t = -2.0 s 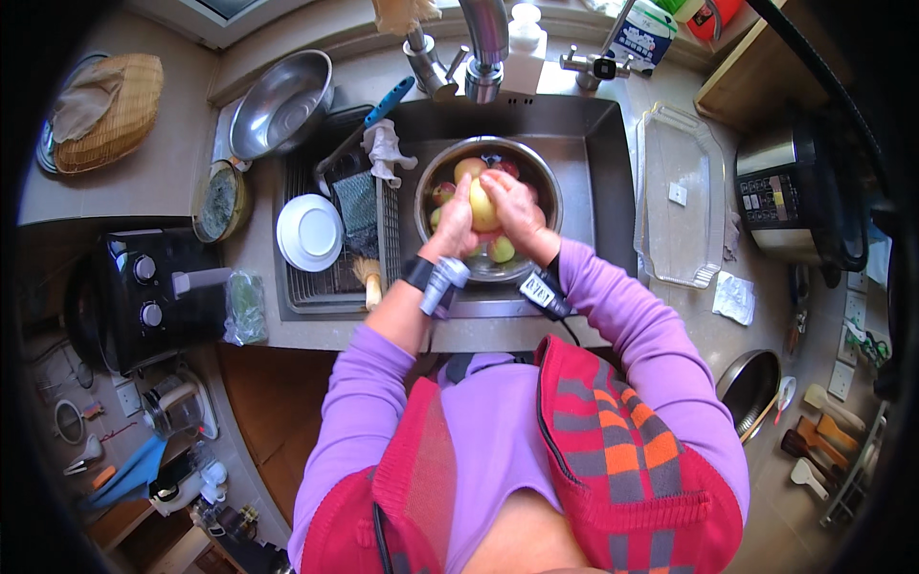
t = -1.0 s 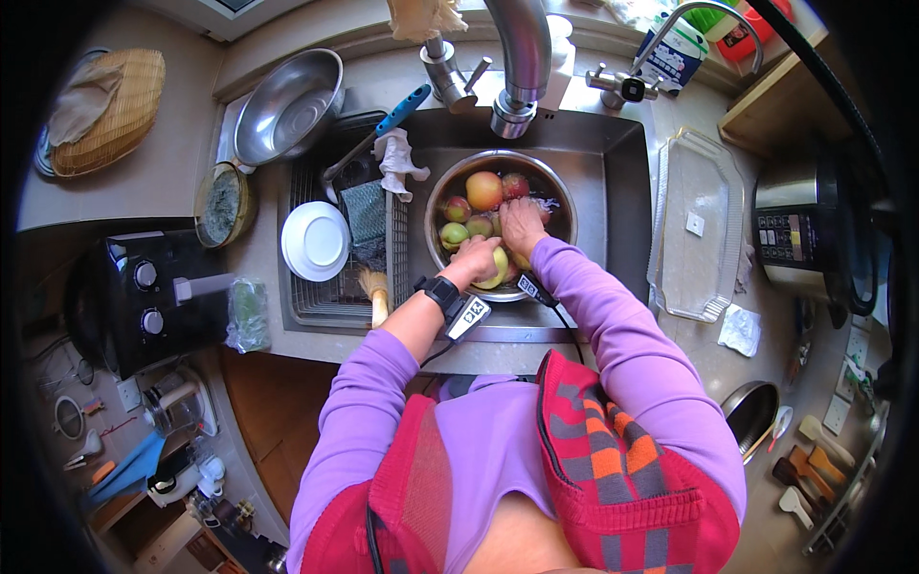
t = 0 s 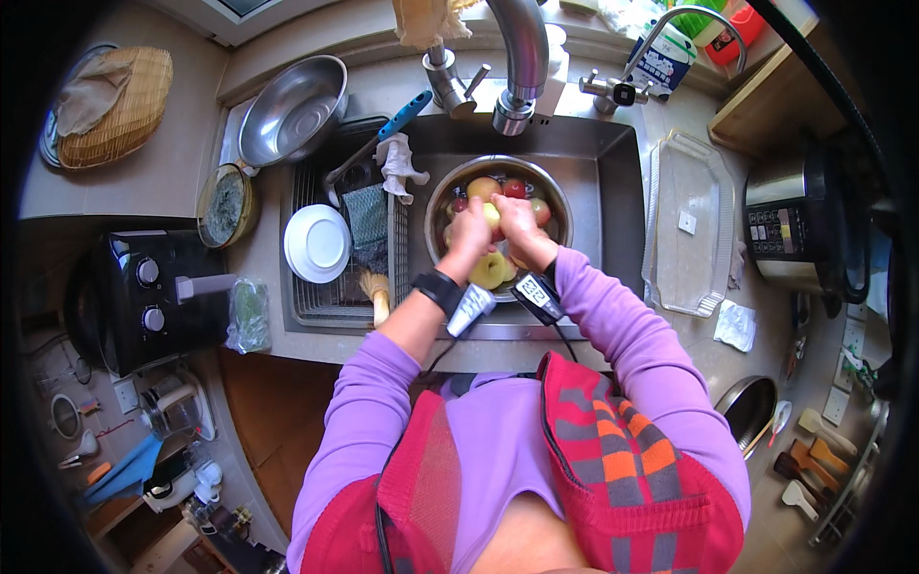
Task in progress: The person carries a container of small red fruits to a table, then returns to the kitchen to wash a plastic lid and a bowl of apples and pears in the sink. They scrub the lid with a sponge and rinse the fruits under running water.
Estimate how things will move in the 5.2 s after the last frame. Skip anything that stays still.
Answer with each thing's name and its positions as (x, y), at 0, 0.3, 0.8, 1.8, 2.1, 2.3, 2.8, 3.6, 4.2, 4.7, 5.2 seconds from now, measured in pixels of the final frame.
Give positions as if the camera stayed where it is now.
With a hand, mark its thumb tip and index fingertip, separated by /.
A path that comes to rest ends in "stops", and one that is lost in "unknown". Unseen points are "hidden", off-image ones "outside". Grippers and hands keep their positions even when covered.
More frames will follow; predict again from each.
red and green nectarine: (488, 217) (493, 222) (498, 216) (494, 219) (493, 220) (491, 221) (489, 224) (496, 216) (499, 202) (513, 208) (503, 214)
left hand: (474, 196)/(487, 219) (477, 200)/(499, 222) (505, 211)/(497, 214) (490, 197)/(513, 225) (483, 195)/(508, 223) (490, 195)/(485, 203) (493, 204)/(489, 216) (478, 191)/(495, 206) (481, 185)/(489, 202) (504, 207)/(514, 202) (487, 183)/(476, 187)
right hand: (497, 194)/(487, 207) (498, 192)/(488, 204) (504, 189)/(494, 198) (496, 199)/(482, 210) (496, 196)/(484, 203) (496, 195)/(496, 204) (495, 193)/(491, 213) (495, 222)/(489, 196) (500, 175)/(491, 185) (516, 181)/(508, 185) (497, 181)/(493, 192)

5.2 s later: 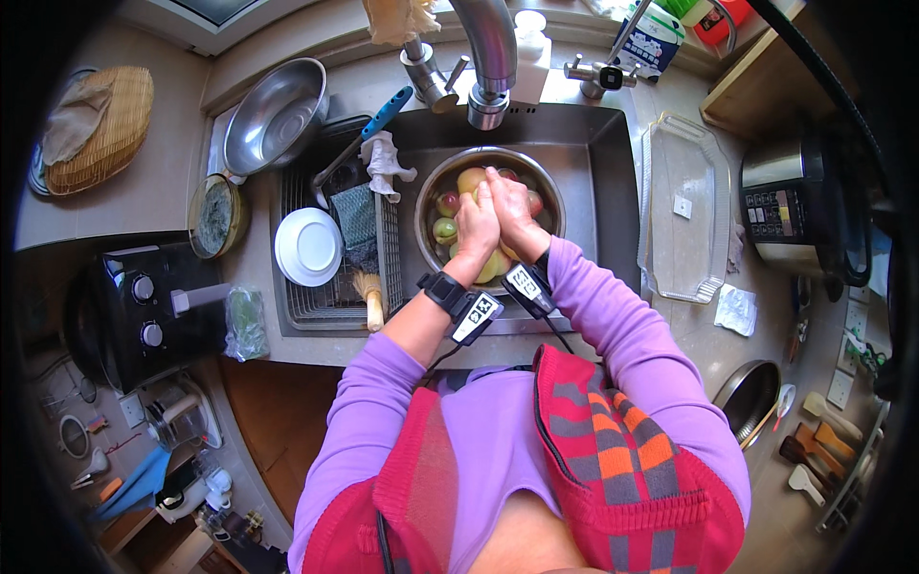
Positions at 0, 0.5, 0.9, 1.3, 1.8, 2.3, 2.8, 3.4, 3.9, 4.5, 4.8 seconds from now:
red and green nectarine: (494, 206) (485, 212) (442, 187) (446, 193) (451, 178) (500, 177) (494, 172) (499, 179) (471, 172) (467, 193) (479, 208)
small green fruit: hidden hidden (484, 228) (482, 221) (472, 210) (506, 212) (497, 200) (497, 204) (482, 208) (479, 221) (496, 251)
left hand: (474, 177)/(464, 181) (479, 183)/(499, 210) (459, 187)/(450, 180) (452, 184)/(450, 193) (434, 164)/(475, 172) (504, 170)/(518, 174) (502, 176)/(506, 165) (509, 187)/(508, 168) (466, 163)/(492, 167) (462, 175)/(478, 173) (469, 194)/(498, 206)
right hand: (485, 173)/(482, 185) (485, 182)/(472, 191) (477, 194)/(494, 207) (475, 232)/(484, 211) (489, 178)/(493, 175) (479, 83)/(468, 64) (480, 91)/(471, 72) (472, 79)/(475, 67) (461, 61)/(461, 65) (463, 227)/(465, 157) (470, 233)/(475, 181)

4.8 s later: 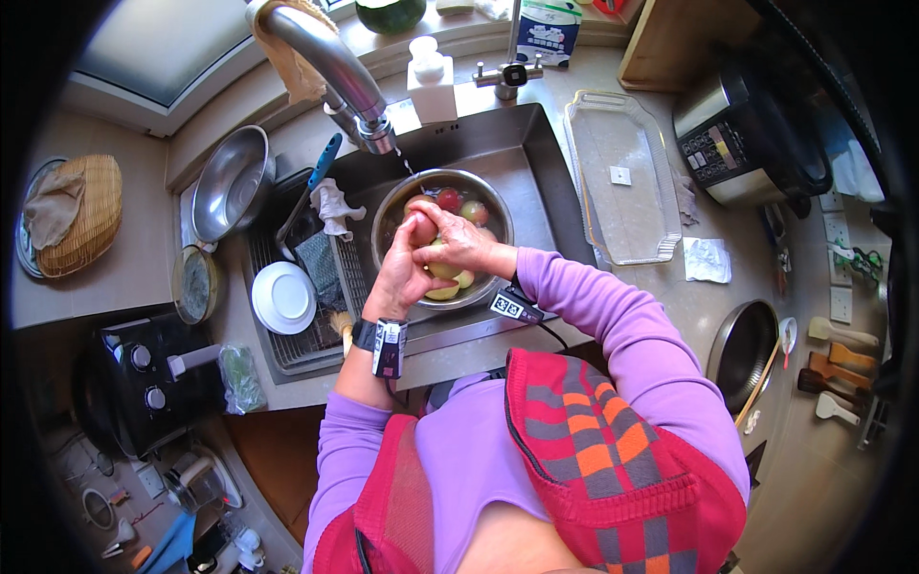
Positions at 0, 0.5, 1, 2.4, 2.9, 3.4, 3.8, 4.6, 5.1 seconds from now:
red and green nectarine: (421, 228) (441, 234) hidden (592, 106) stops
small green fruit: (444, 263) (468, 273) (593, 143) (621, 109) stops
red and yellow-green nectarine: hidden hidden hidden (431, 233) (449, 223) (448, 228) (450, 226) (443, 241) (439, 250)
left hand: (409, 217)/(441, 223) (379, 223)/(391, 235) (386, 228)/(392, 231) (421, 210)/(437, 226) (435, 208)/(456, 220) (444, 218)/(459, 211) (441, 212)/(463, 212) (416, 212)/(428, 223) (422, 226)/(450, 246)
right hand: (418, 253)/(413, 204) (439, 256)/(429, 221) (588, 117)/(597, 107) (432, 226)/(426, 208) (452, 195)/(437, 205) (449, 199)/(436, 213) (454, 198)/(439, 209) (433, 209)/(432, 218) (430, 227)/(425, 237)

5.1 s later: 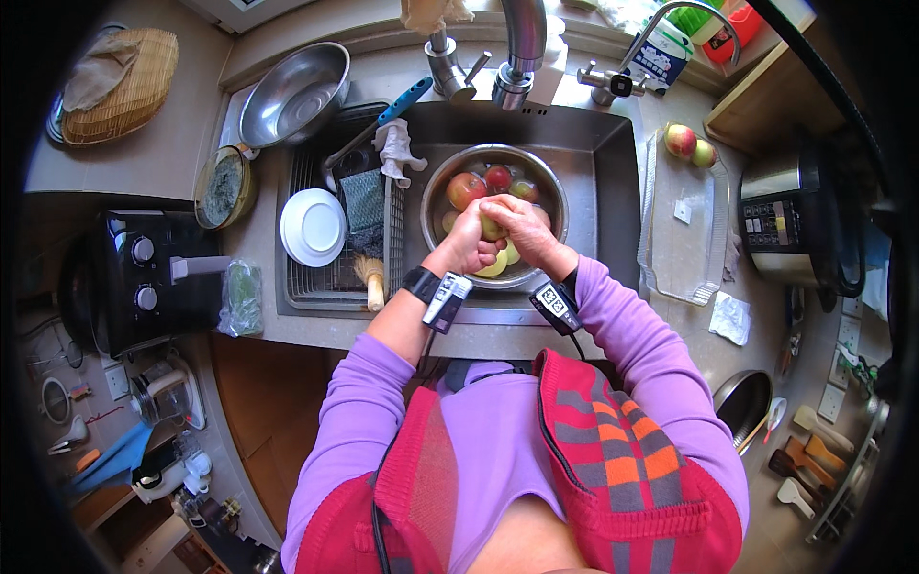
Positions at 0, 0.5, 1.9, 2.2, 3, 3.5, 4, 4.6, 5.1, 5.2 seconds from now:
red and yellow-green nectarine: (492, 225) hidden hidden (488, 202) (480, 192) (479, 195) (482, 197) (490, 202) stops
left hand: (481, 197)/(503, 225) (461, 224)/(454, 223) (473, 184)/(486, 202) (467, 178)/(488, 192) (464, 169)/(473, 190) (465, 173)/(480, 194) (469, 176)/(485, 200) (473, 180)/(491, 200) (501, 173)/(503, 187) (495, 180)/(500, 190)
right hand: (492, 200)/(483, 209) (495, 216)/(505, 201) (487, 188)/(488, 194) (499, 171)/(481, 183) (496, 197)/(487, 194) (487, 195)/(485, 194) (492, 185)/(483, 180) (492, 175)/(480, 180) (495, 163)/(485, 178) (497, 161)/(482, 179)

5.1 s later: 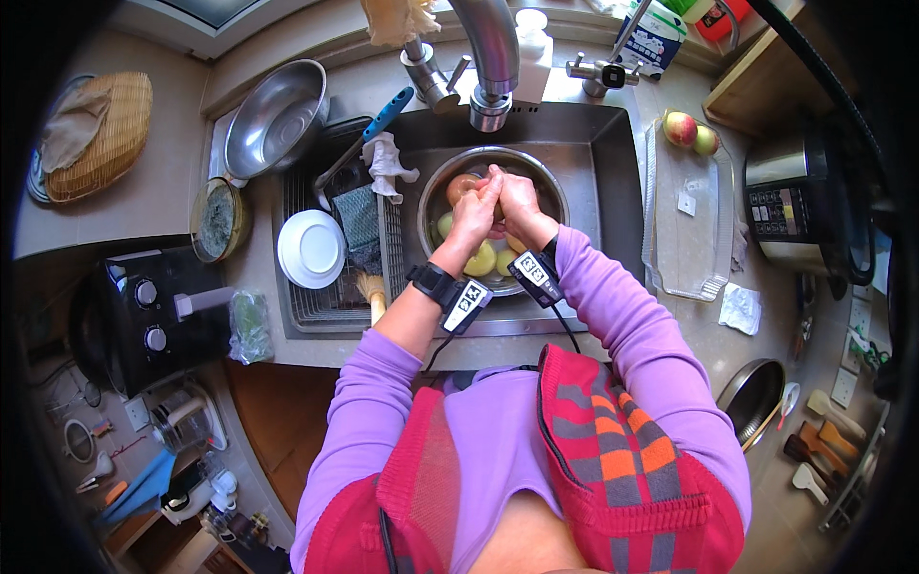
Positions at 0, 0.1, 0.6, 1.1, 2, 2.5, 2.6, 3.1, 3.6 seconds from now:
red and yellow-green nectarine: (490, 207) (491, 207) (448, 213) hidden hidden (465, 198) (465, 200) (456, 211) (444, 209)
small green fruit: hidden hidden (525, 200) (517, 197) (516, 202) (486, 215) (476, 224) (458, 240) (454, 232)
left hand: (495, 178)/(499, 191) (490, 186)/(497, 194) (461, 226)/(454, 214) (490, 231)/(488, 217) (505, 235)/(491, 217) (453, 177)/(487, 190) (453, 180)/(481, 189) (455, 193)/(460, 206) (435, 190)/(443, 198)
right hand: (489, 167)/(480, 183) (491, 165)/(477, 184) (485, 241)/(478, 236) (509, 189)/(519, 181) (511, 212)/(517, 189) (481, 226)/(493, 204) (479, 231)/(481, 221) (486, 199)/(487, 182) (499, 197)/(485, 186)

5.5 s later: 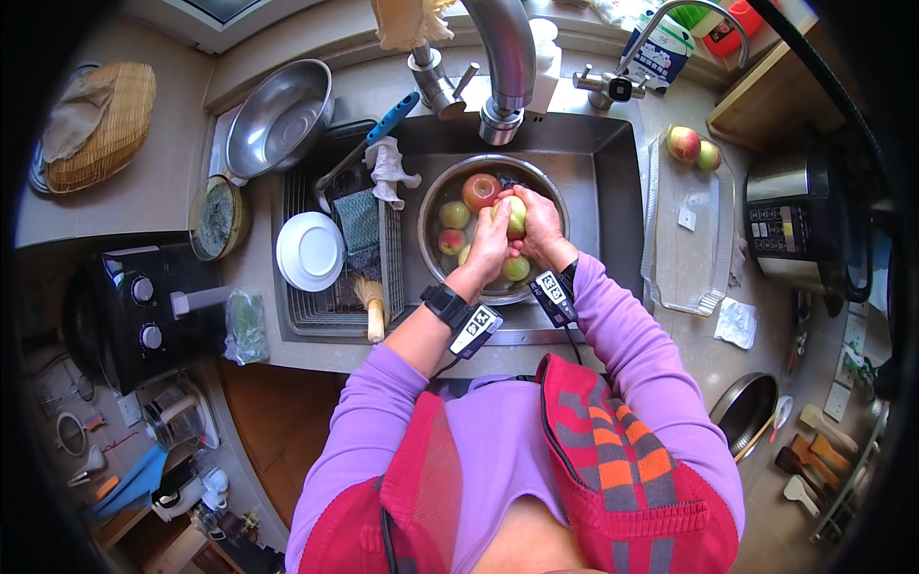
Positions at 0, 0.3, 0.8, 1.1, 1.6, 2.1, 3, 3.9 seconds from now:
small green fruit: (454, 215) (454, 215) (454, 215) (454, 215) (454, 215) (454, 215) (479, 216) (501, 220)
red and pale green nectarine: (511, 217) (507, 218) (500, 231) (507, 232) (497, 226) (498, 230) hidden hidden
left hand: (496, 199)/(509, 203) (496, 204)/(505, 207) (491, 215)/(512, 232) (500, 215)/(510, 217) (483, 210)/(504, 220) (483, 211)/(492, 231) (476, 208)/(469, 216) (488, 198)/(507, 225)
right hand: (517, 190)/(504, 196) (516, 193)/(504, 197) (506, 201)/(492, 213) (511, 198)/(502, 208) (493, 213)/(489, 204) (492, 214)/(495, 214) (487, 202)/(482, 194) (506, 191)/(495, 202)

